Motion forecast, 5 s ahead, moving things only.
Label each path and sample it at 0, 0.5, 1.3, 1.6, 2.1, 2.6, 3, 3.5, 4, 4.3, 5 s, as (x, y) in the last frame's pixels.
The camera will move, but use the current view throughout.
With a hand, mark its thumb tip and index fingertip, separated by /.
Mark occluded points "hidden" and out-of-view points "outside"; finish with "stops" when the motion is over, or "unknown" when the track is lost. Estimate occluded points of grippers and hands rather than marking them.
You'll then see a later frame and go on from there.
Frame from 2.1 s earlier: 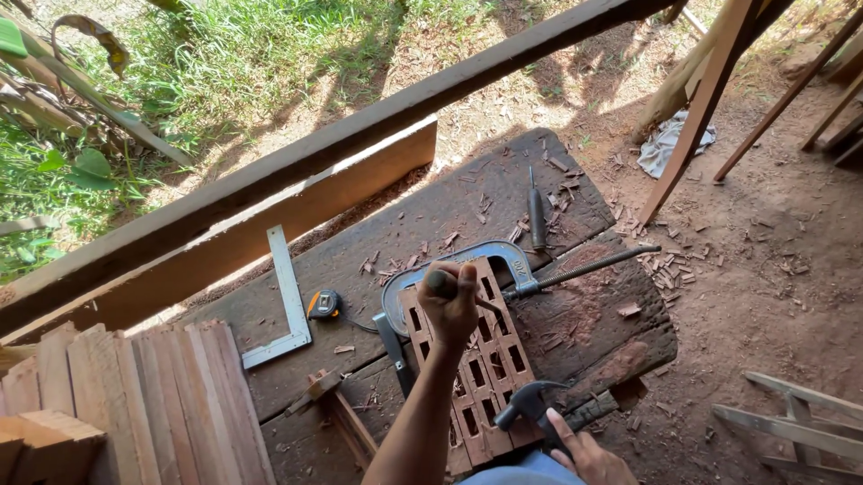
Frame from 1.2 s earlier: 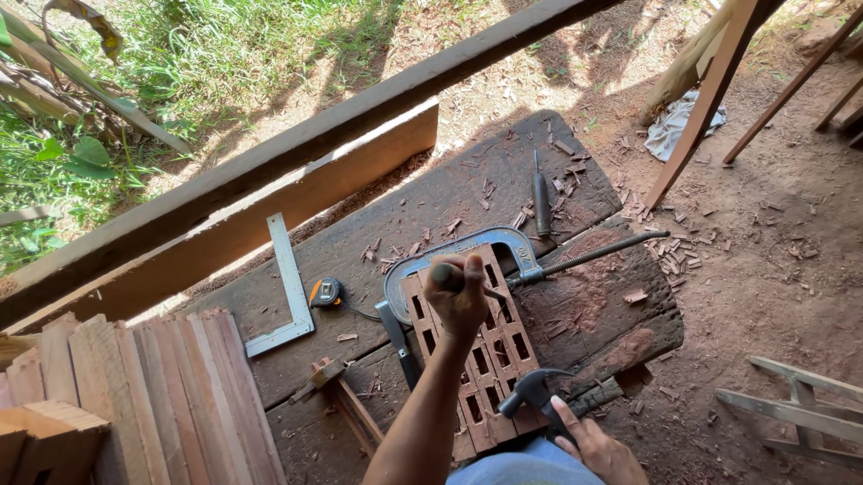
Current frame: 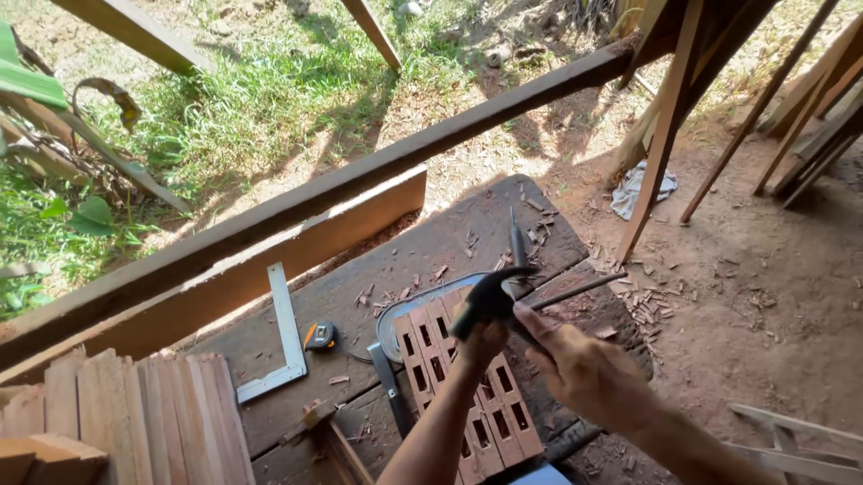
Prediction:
black claw hammer: (514, 321) (533, 419) (510, 426) (512, 425) (517, 431) (522, 438) (518, 442) (521, 442) (523, 448) (523, 447) (624, 373)
long narrow chisel with brown wooden handle: (421, 329) (385, 343) (370, 407) (365, 403) stops
wide dark chisel with metal-ringed handle: (391, 387) (391, 387) (391, 387) (391, 387) (377, 413) (444, 347) (467, 345) (470, 349) (466, 333) (468, 345) (473, 340)
left hand: (501, 301)/(501, 277) (417, 327)/(404, 323) (384, 438)/(390, 429) (381, 424)/(392, 407) (382, 418)/(385, 399) (479, 344)/(476, 341) (493, 338)/(493, 339) (497, 341)/(496, 342) (488, 326)/(489, 326) (495, 338)/(493, 339) (501, 336)/(497, 338)
right hand: (540, 349)/(525, 297) (549, 456)/(545, 409) (528, 456)/(519, 418) (527, 457)/(519, 417) (535, 463)/(527, 423) (536, 471)/(532, 430) (536, 472)/(531, 430) (538, 474)/(533, 431) (538, 480)/(534, 436) (538, 479)/(535, 434) (616, 396)/(628, 341)

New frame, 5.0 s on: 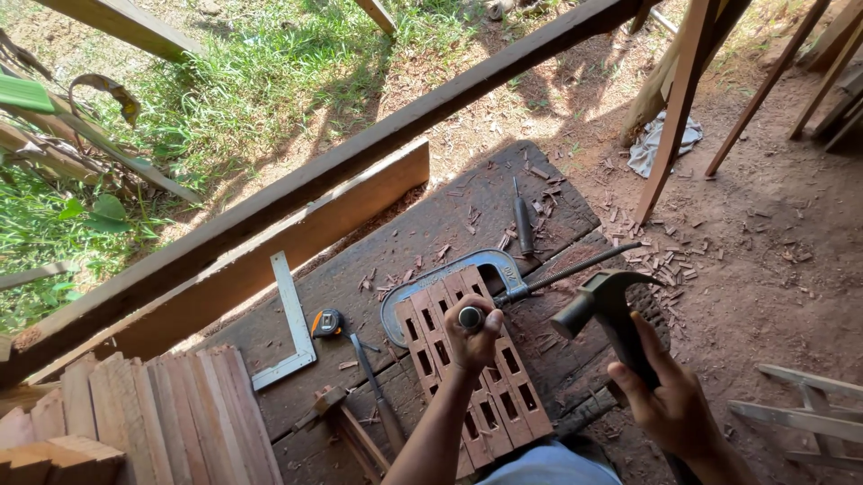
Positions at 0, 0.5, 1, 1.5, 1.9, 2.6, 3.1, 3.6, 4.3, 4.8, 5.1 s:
black claw hammer: (628, 348) (615, 330) (540, 305) (534, 304) (519, 317) (615, 346) (542, 330) (611, 357) (597, 363) stops
wide dark chisel with metal-ringed handle: (472, 321) (476, 314) (477, 311) (475, 302) (474, 323) (477, 303) (481, 312) (446, 302) (455, 311) (458, 316) (457, 306)
left hand: (498, 315)/(495, 318) (498, 305)/(495, 313) (504, 302)/(499, 304) (502, 304)/(494, 304) (503, 302)/(499, 300) (504, 300)/(489, 310) (506, 311)/(499, 309) (468, 295)/(468, 294) (474, 297)/(474, 303) (478, 303)/(477, 309) (476, 291)/(476, 300)
right hand: (620, 372)/(632, 314) (598, 363)/(614, 292) (560, 347)/(551, 294) (556, 349)/(543, 299) (541, 351)/(524, 302) (590, 365)/(579, 329) (542, 367)/(542, 322) (610, 391)/(621, 338) (601, 402)/(608, 345) stops

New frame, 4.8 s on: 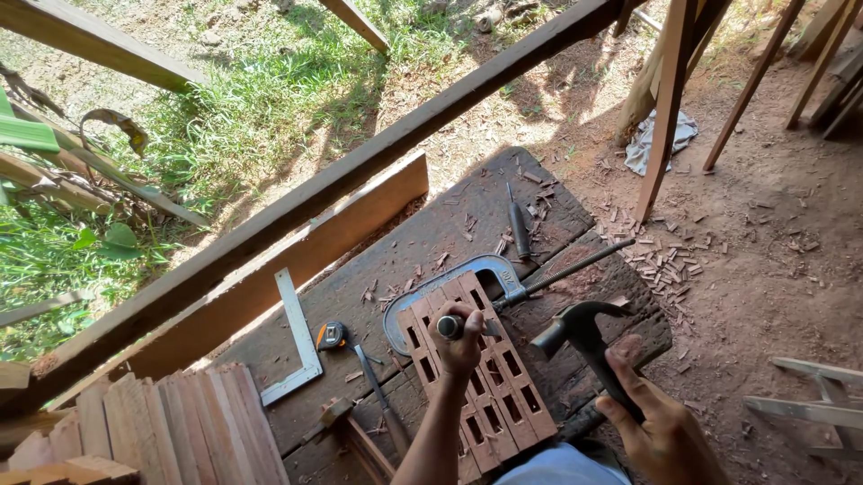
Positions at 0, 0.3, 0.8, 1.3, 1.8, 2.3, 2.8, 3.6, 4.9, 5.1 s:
black claw hammer: (603, 368) (600, 370) (599, 369) (597, 363) (513, 331) (511, 328) (512, 335) (576, 334) (527, 350) (582, 369)
wide dark chisel with metal-ringed handle: (458, 327) (457, 318) (462, 329) (463, 328) hidden hidden hidden (465, 322) (477, 325) (457, 341)
left hand: (477, 314)/(477, 320) (475, 302)/(475, 311) (486, 314)/(481, 324) (488, 313)/(484, 324) (496, 302)/(496, 312) (499, 301)/(497, 303) (506, 307)/(502, 307) (489, 308)/(485, 320) (505, 321)/(499, 319) (484, 329)/(480, 327)
right hand: (605, 409)/(610, 351) (604, 412)/(610, 353) (601, 413)/(607, 353) (601, 406)/(603, 347) (548, 372)/(530, 324) (540, 367)/(525, 315) (534, 373)/(521, 323) (587, 388)/(587, 323) (545, 394)/(539, 338) (587, 407)/(585, 355)

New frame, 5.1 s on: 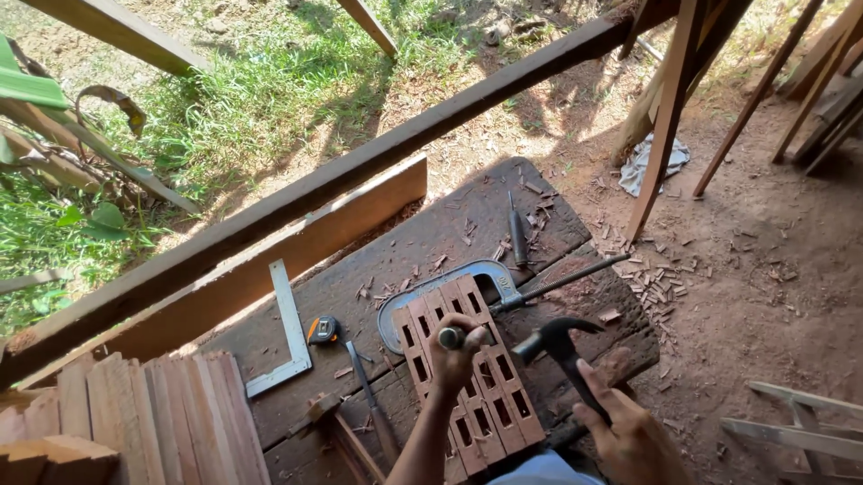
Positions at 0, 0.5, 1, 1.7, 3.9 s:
black claw hammer: (577, 373) (611, 347) (521, 324) (545, 408) hidden
wide dark chisel with metal-ringed handle: (456, 338) (468, 312) (440, 331) (394, 362) hidden
left hand: (483, 328)/(479, 326) (493, 300)/(487, 313) (515, 308)/(513, 306) (425, 350)/(418, 349) unknown
right hand: (580, 411)/(581, 360) (616, 395)/(623, 328) (551, 364)/(542, 316) (561, 443)/(557, 404) unknown

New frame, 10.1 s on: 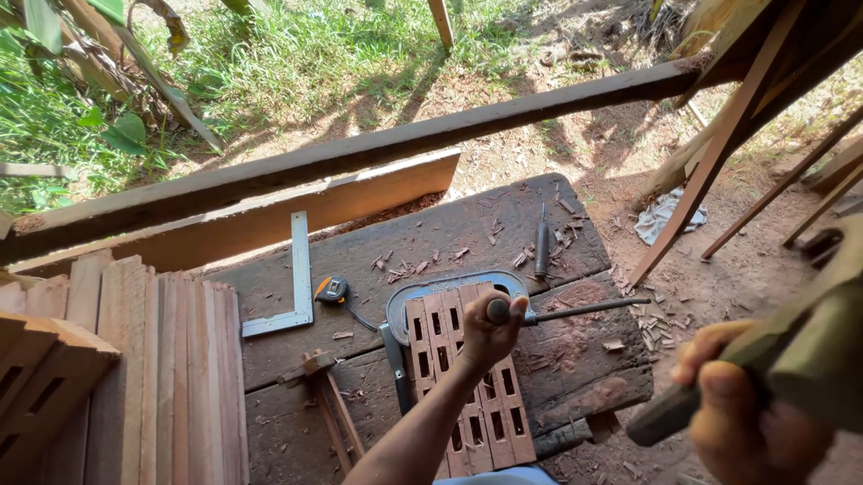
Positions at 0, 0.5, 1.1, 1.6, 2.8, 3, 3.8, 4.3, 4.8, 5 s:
black claw hammer: (769, 361) (658, 314) (611, 411) hidden (578, 334) (597, 355) (632, 431) (626, 419) (526, 243) (551, 292)
long narrow chisel with brown wooden handle: (495, 319) (484, 320) (491, 284) (479, 318) (485, 332) (486, 286) (475, 286) (485, 301) (493, 293) (508, 366)
left hand: (524, 301)/(513, 316) (513, 303)/(501, 317) (510, 266)/(498, 286) (507, 293)/(500, 311) (514, 314)/(499, 333) (499, 260)/(489, 280) (481, 264)/(485, 267) (509, 284)/(499, 296) (513, 266)/(507, 280) (535, 347)/(521, 364)
right hand: (690, 371)/(692, 353) (610, 343)/(615, 289) (608, 446)/(622, 404) unknown

